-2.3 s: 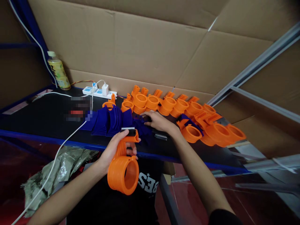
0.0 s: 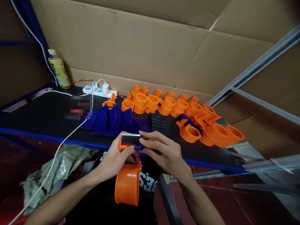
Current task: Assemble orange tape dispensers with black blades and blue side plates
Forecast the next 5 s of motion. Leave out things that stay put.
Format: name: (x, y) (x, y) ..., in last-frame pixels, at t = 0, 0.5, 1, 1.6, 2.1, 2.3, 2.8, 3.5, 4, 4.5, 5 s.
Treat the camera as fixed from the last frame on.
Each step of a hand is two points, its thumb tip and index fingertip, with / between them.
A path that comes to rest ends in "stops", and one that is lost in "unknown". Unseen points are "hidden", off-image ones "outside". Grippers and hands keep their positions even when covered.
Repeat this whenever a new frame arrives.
orange tape dispenser body with black blade: (128, 174) (132, 169) (133, 162) (139, 168) (135, 164) (139, 161) (136, 148) (138, 151) (137, 153) (138, 155) (135, 152)
small blue side plate: (140, 146) (143, 138) (137, 132) (131, 137) (125, 140) (127, 136) (122, 129) (120, 132) (120, 142) (123, 145) (127, 160)
curved blue cover plate: (127, 117) (127, 117) (127, 117) (127, 117) (127, 117) (129, 117) (131, 117) (131, 131) (133, 138) (137, 142) (145, 155)
left hand: (138, 144)/(136, 139) (130, 136)/(139, 129) (131, 137)/(131, 125) (119, 133)/(139, 127) (126, 129)/(144, 135) (127, 128)/(142, 130) (123, 127)/(126, 122) (125, 132)/(122, 127) (130, 142)/(119, 126) (133, 150)/(121, 125) (138, 164)/(127, 131)
right hand: (144, 149)/(139, 143) (152, 149)/(146, 140) (141, 166)/(133, 159) (145, 156)/(137, 158) (136, 115)/(137, 113) (130, 113)/(132, 109) (143, 114)/(138, 107) (147, 141)/(134, 134) (142, 150)/(138, 139) (142, 151)/(141, 139) (145, 150)/(151, 146)

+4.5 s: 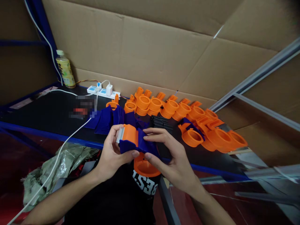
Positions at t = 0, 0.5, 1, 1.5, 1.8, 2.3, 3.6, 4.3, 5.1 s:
orange tape dispenser body with black blade: (142, 156) (140, 153) (140, 159) (144, 154) (163, 147) (202, 128) (199, 128) stops
small blue side plate: (127, 146) (132, 161) (135, 175) (126, 141) (146, 126) (193, 115) (193, 115) (194, 115) (192, 113)
curved blue cover plate: (147, 143) (155, 156) (154, 163) (147, 141) (162, 131) (202, 119) stops
left hand: (137, 151)/(125, 126) (142, 166)/(132, 132) (142, 184)/(142, 140) (134, 143)/(127, 126) (138, 141)/(134, 126) (144, 147)/(147, 141) (149, 156)/(153, 152) (150, 158)/(154, 155) (152, 163)/(156, 166)
right hand: (146, 153)/(145, 141) (150, 152)/(155, 149) (149, 152)/(156, 150) (141, 165)/(146, 138) (162, 156)/(174, 132) (196, 127)/(211, 122) (193, 127)/(210, 121) (188, 125)/(202, 115) (115, 105)/(116, 102)

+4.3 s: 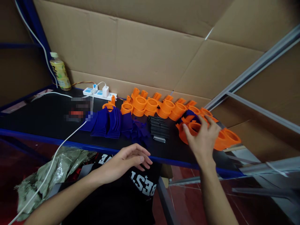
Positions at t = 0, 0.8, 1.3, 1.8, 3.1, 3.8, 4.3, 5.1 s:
orange tape dispenser body: (110, 105) (108, 106) (110, 98) (121, 94) (117, 155) (126, 163) stops
serrated metal blade: hidden hidden hidden hidden (157, 138) (138, 136) (136, 133) (136, 135)
left hand: (146, 158)/(150, 155) (147, 163)/(151, 166) (146, 162)/(150, 164) (119, 130)/(124, 132) (125, 128)/(127, 128) (137, 141)/(135, 135) (134, 136)/(133, 136) (134, 138)/(136, 135)
right hand: (183, 124)/(196, 114) (111, 106)/(112, 104) (115, 96)/(115, 95) (128, 92)/(127, 91) (163, 138)/(160, 140) (145, 138)/(143, 138) (151, 127)/(147, 125) (145, 135)/(142, 128)

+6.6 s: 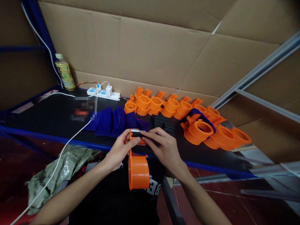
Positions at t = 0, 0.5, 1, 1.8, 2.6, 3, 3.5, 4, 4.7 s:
orange tape dispenser body: (138, 164) (132, 163) (123, 163) (128, 163) (129, 165) (131, 166) (129, 172) (142, 174) (141, 159)
serrated metal blade: (135, 131) (136, 132) (131, 129) (130, 127) (131, 129) (132, 130) (132, 132) (136, 131) (133, 133)
black plastic blade strip: (136, 134) (134, 135) (132, 133) (130, 132) (131, 133) (131, 134) (132, 135) (136, 136) (138, 134)
small blue side plate: hidden hidden (147, 131) (145, 132) (145, 134) (141, 134) (141, 140) (146, 140) (134, 127)
left hand: (141, 138)/(139, 131) (139, 136)/(137, 130) (131, 128)/(131, 130) (136, 133)/(134, 131) (136, 137)/(135, 132) (138, 139)/(136, 132) (138, 139)/(136, 136) (135, 146)/(140, 129) (138, 147)/(137, 127)
right hand: (146, 138)/(140, 132) (148, 146)/(139, 133) (151, 134)/(146, 124) (150, 138)/(145, 121) (149, 141)/(146, 124) (142, 137)/(140, 128) (141, 140)/(141, 132) (150, 146)/(144, 135) (142, 161)/(142, 158)

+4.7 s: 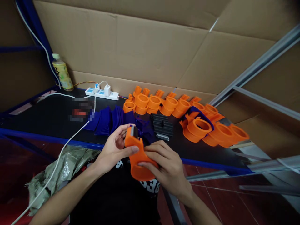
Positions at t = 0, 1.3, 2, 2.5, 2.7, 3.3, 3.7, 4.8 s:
orange tape dispenser body: (140, 157) (135, 138) (140, 150) (146, 159) (146, 160) (146, 159) (141, 157) (140, 157)
serrated metal blade: (132, 131) hidden (117, 132) (124, 136) (124, 136) (125, 137) (129, 152) (122, 132)
small blue side plate: (133, 126) (115, 126) (125, 138) (131, 145) (131, 145) (133, 146) (136, 168) (128, 141)
curved blue cover plate: (129, 117) (140, 117) (141, 135) (146, 140) (147, 140) (148, 142) (156, 160) (146, 147)
left hand: (136, 145)/(135, 125) (117, 122)/(121, 118) (134, 141)/(125, 125) (139, 149)/(131, 131) (139, 149)/(132, 131) (143, 151)/(132, 132) (150, 174)/(139, 139) (139, 142)/(131, 129)
right hand: (141, 159)/(141, 157) (145, 113)/(143, 110) (145, 145)/(145, 139) (148, 150)/(146, 138) (148, 151)/(147, 139) (148, 150)/(147, 139) (153, 154)/(154, 145) (151, 159)/(147, 143)

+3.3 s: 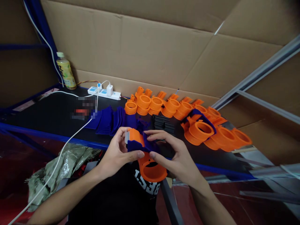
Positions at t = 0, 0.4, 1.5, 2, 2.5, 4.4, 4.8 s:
orange tape dispenser body: (148, 161) (142, 158) (141, 158) (141, 161) (138, 165) (118, 95) (116, 96)
serrated metal blade: (127, 137) (131, 153) (124, 133) (127, 132) hidden hidden hidden
small blue side plate: (135, 146) (137, 169) (130, 142) (133, 140) (137, 137) hidden hidden
curved blue cover plate: (150, 143) (158, 162) (148, 148) (151, 152) (149, 150) hidden hidden
left hand: (145, 152)/(134, 132) (152, 176)/(141, 140) (141, 142)/(133, 129) (143, 144)/(135, 130) (142, 144)/(138, 128) (148, 159)/(160, 159) (150, 162)/(163, 163)
right hand: (150, 151)/(149, 140) (155, 156)/(156, 147) (152, 160)/(149, 145) (152, 161)/(149, 146) (150, 160)/(148, 147) (113, 88)/(122, 87) (111, 90)/(119, 90)

